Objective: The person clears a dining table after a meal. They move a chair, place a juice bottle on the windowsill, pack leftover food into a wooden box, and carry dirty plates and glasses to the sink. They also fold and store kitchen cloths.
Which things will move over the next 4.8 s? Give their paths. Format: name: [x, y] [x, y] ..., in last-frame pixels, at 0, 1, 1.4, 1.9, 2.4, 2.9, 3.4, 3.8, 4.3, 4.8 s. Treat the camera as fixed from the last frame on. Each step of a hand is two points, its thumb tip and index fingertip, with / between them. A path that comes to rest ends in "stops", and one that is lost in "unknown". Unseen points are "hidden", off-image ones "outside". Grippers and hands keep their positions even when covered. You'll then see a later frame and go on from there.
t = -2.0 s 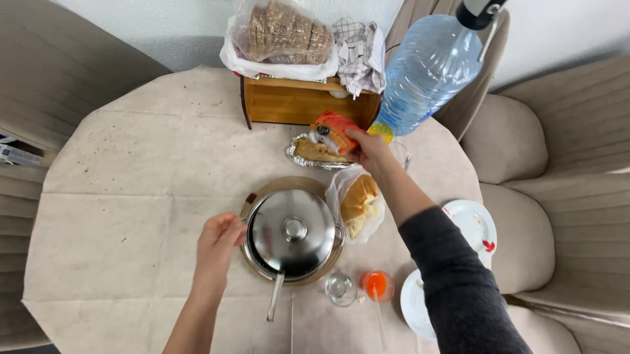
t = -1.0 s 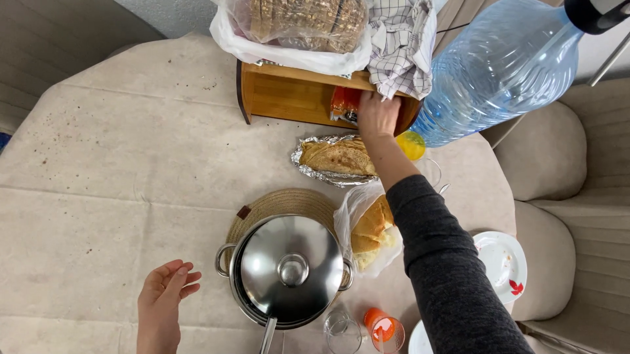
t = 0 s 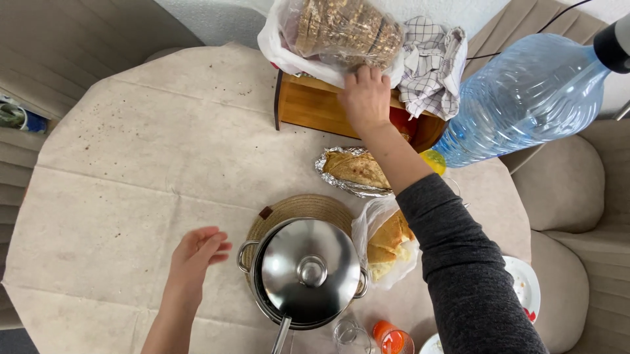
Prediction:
white plastic bag of sliced seeded bread: [335, 39] [339, 57] [322, 65] [200, 202] [136, 331] outside outside outside outside outside
left hand: [220, 235]/[218, 231] [284, 54]/[278, 60] [253, 61]/[244, 57] [124, 187]/[127, 180] [92, 339]/[79, 317] outside outside outside [157, 349]/[66, 342] [65, 349]/outside
right hand: [347, 90]/[353, 82] [393, 87]/[388, 96] [388, 87]/[399, 75] [287, 166]/[296, 144] [229, 250]/[242, 254] [208, 292]/[215, 279] outside outside outside outside

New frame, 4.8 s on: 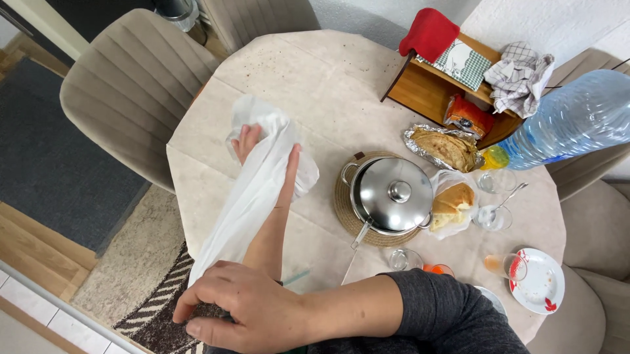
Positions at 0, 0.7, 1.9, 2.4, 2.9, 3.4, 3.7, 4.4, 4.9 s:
white plastic bag of sliced seeded bread: [274, 162] [272, 164] [332, 167] [313, 166] [312, 189] [313, 204] [297, 186] [332, 113] [422, 108]
left hand: [275, 155]/[252, 134] [277, 133]/[269, 137] [308, 121]/[311, 125] [293, 148]/[278, 158] [303, 164]/[291, 175] [315, 189]/[303, 185] [310, 172]/[305, 162] [379, 131]/[374, 123] [388, 130]/[388, 130]
right hand: [190, 327]/[179, 316] [233, 326]/[230, 317] [318, 173]/[306, 154] [286, 200]/[283, 192] [312, 155]/[316, 149] [323, 166]/[296, 159] [317, 171]/[305, 159] [351, 135]/[360, 131] [434, 110]/[442, 102]

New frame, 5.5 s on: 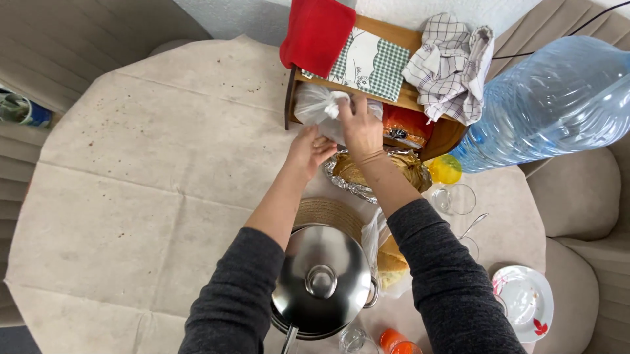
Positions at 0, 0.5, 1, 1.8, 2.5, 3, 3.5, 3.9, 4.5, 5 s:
white plastic bag of sliced seeded bread: [327, 111] [333, 101] [341, 97] stops
flatbread in aluminium foil: [380, 173] [380, 173] [369, 176] [343, 171] [341, 175] [336, 174] [343, 174] [340, 175] [340, 178] [339, 185]
left hand: [317, 126]/[318, 129] [325, 99]/[332, 103] [342, 158]/[330, 167] [288, 164]/[281, 164] [350, 186]/[354, 190] [305, 160]/[294, 135] [331, 172]/[324, 167] [319, 171]/[324, 169] [320, 172]/[313, 138] [314, 166]/[318, 159]
right hand: [348, 105]/[345, 102] [344, 118]/[337, 100] [368, 137]/[368, 118] [350, 182]/[354, 179] [393, 177]/[394, 176] [352, 177]/[360, 171] [351, 184]/[354, 174] [355, 181]/[351, 176] [358, 175]/[376, 146] [368, 169]/[366, 172]

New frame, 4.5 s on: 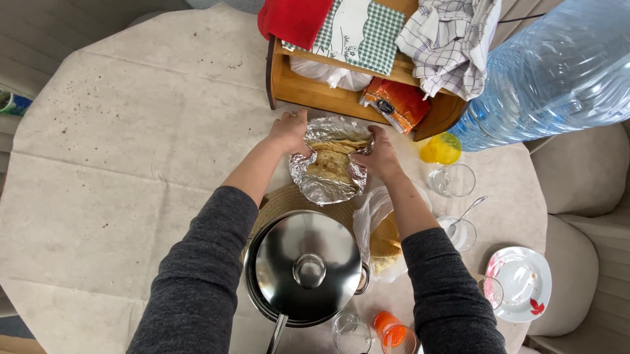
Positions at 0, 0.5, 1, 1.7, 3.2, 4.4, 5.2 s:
left hand: [311, 156]/[303, 119] [304, 151]/[307, 143] [317, 159]/[318, 158] [299, 183]/[306, 180] [308, 144]/[297, 146] [313, 142]/[300, 142] [329, 181]/[326, 142]
right hand: [351, 158]/[370, 126] [361, 152]/[359, 155] [353, 161]/[344, 162] [345, 192]/[346, 186] [370, 156]/[371, 155] [348, 148]/[355, 146] [317, 179]/[330, 144]

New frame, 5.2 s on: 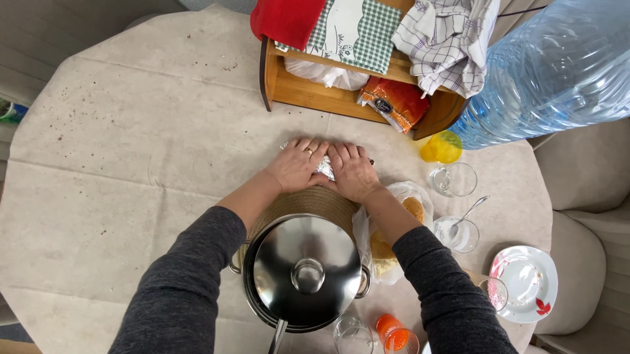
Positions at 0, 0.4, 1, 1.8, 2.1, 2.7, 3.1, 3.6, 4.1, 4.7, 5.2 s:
flatbread in aluminium foil: [326, 163] [332, 161] [334, 151] [324, 88] [325, 93] [327, 87] [328, 87] [320, 91] stops
clear plastic bag of white bread: [387, 240] [387, 240] [387, 240] [387, 240] [387, 240] [387, 240] [387, 240] [394, 232] [401, 237] [423, 278] outside
left hand: [329, 183]/[326, 144] [327, 179]/[318, 143] [323, 165]/[320, 135] [309, 89]/[310, 66] [312, 107]/[306, 69] [306, 90]/[309, 90] [308, 104]/[308, 94] [374, 196]/[363, 179] [391, 214]/[383, 201] [415, 204]/[406, 202] [468, 262]/[460, 261]
right hand: [317, 181]/[330, 146] [335, 187]/[346, 143] [345, 173]/[349, 136] [349, 93]/[342, 77] [353, 110]/[340, 84] [350, 106]/[338, 100] [354, 130]/[344, 103] [439, 228]/[439, 223] [413, 241]/[410, 248] [438, 272]/[449, 261] [495, 349]/[515, 338]

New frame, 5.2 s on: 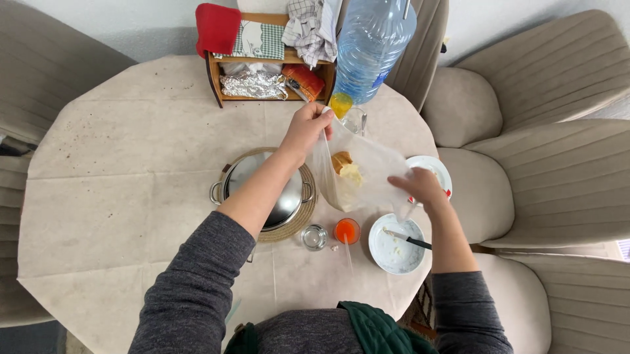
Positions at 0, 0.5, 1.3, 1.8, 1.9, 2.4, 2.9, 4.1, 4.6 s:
clear plastic bag of white bread: [350, 171] [334, 180] [235, 193] [190, 183] [185, 187] [175, 220] [222, 208] [226, 178] [229, 178]
left hand: [333, 113]/[332, 117] [361, 121]/[360, 109] [282, 201]/[228, 155] [244, 151]/[200, 113] [237, 137]/[196, 102] [222, 198]/[216, 187] [217, 153]/[227, 160] [238, 165]/[224, 166] [253, 169]/[248, 161]
right hand: [385, 182]/[402, 182] [361, 113]/[367, 110] [265, 86]/[268, 72] [164, 238]/[152, 223] [167, 240]/[155, 232] [246, 162]/[240, 138] [243, 155]/[242, 139] [251, 155]/[239, 141] [253, 172]/[254, 159]

